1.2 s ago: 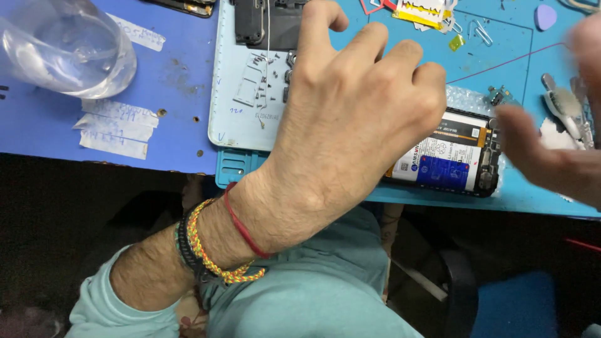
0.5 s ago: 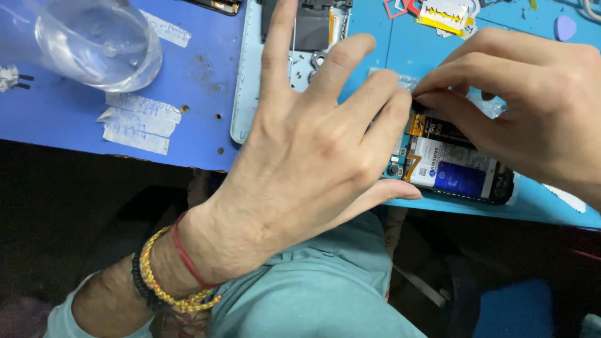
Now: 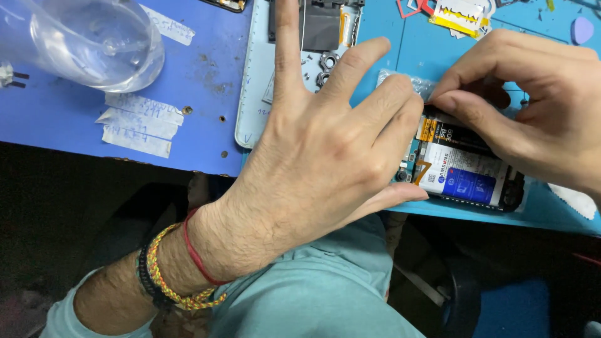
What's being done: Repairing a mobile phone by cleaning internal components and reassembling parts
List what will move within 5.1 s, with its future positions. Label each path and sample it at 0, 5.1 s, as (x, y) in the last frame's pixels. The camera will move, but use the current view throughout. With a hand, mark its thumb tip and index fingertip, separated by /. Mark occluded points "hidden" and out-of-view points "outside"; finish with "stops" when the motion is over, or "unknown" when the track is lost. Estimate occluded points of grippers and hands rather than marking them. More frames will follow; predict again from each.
left hand: (423, 195)/(395, 100) (389, 191)/(399, 87)
right hand: (442, 88)/(439, 93) outside

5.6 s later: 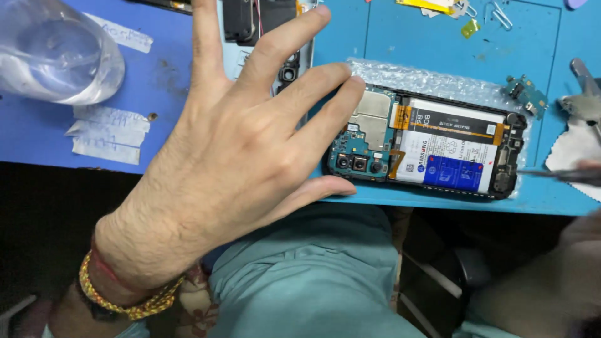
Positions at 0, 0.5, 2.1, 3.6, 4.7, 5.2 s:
dark precision screwdriver: outside outside hidden (439, 182) (456, 171) (460, 171)
left hand: (347, 196)/(345, 76) (347, 202)/(352, 93) (353, 188)/(332, 90) (361, 179)/(314, 88) (361, 186)/(320, 90) (361, 184)/(324, 82)

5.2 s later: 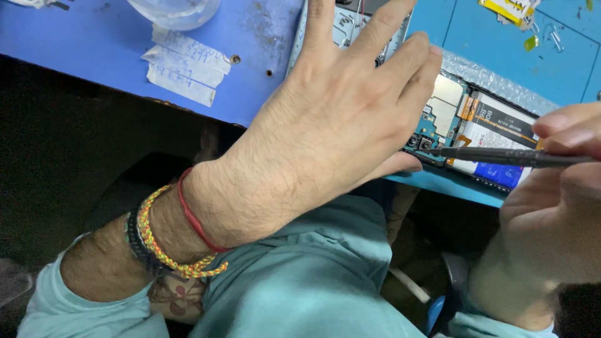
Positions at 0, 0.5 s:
dark precision screwdriver: (515, 157) (513, 142)
right hand: (589, 160)/(557, 132) (595, 151)/(600, 83)

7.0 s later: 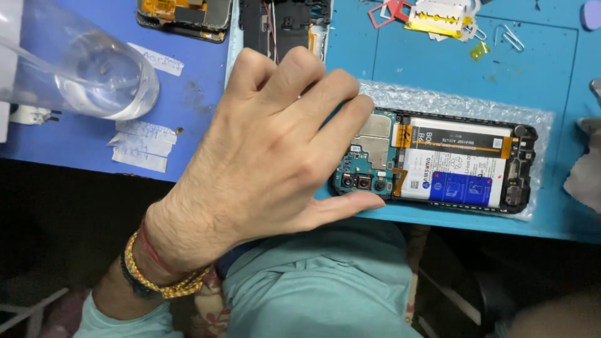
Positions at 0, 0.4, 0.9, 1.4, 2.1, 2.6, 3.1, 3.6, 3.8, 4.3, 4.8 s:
green phone motherboard with cameras: (369, 153) (369, 153) (385, 168) (389, 165) (384, 161) (373, 151) (373, 151) (379, 150) (385, 153) (354, 103) (393, 112)
left hand: (388, 206)/(342, 115) (388, 194)/(340, 108) (389, 191)/(353, 101) (388, 185)/(371, 105) (384, 182)/(381, 102) (361, 211)/(353, 105) (362, 207)/(356, 98) (364, 204)/(370, 104) (350, 197)/(379, 102) (323, 160)/(341, 89) (383, 166)/(382, 86)

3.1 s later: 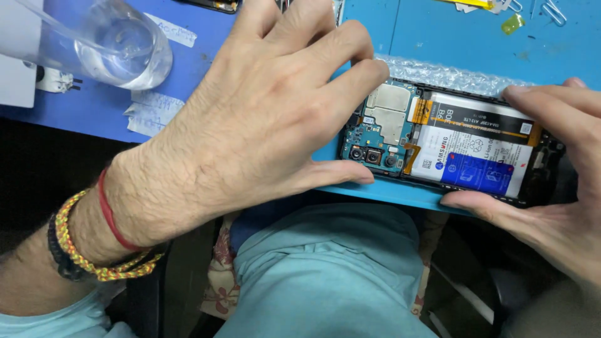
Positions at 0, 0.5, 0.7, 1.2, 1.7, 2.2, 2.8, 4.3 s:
green phone motherboard with cameras: (381, 127) (386, 127) (392, 130) (360, 72) (399, 80) (438, 76) outside (494, 102)
left hand: (367, 189)/(363, 69) (369, 185)/(376, 74) (354, 177)/(387, 71) (326, 135)/(345, 54) (387, 142)/(386, 48) (388, 158)/outside (372, 171)/(342, 167) (468, 178)/(493, 78)
right hand: (456, 206)/(521, 90) (451, 206)/(523, 91) (451, 204)/(521, 90) (451, 205)/(514, 89) (442, 183)/(562, 34) (428, 136)/outside outside/(545, 76) (438, 154)/(564, 45)

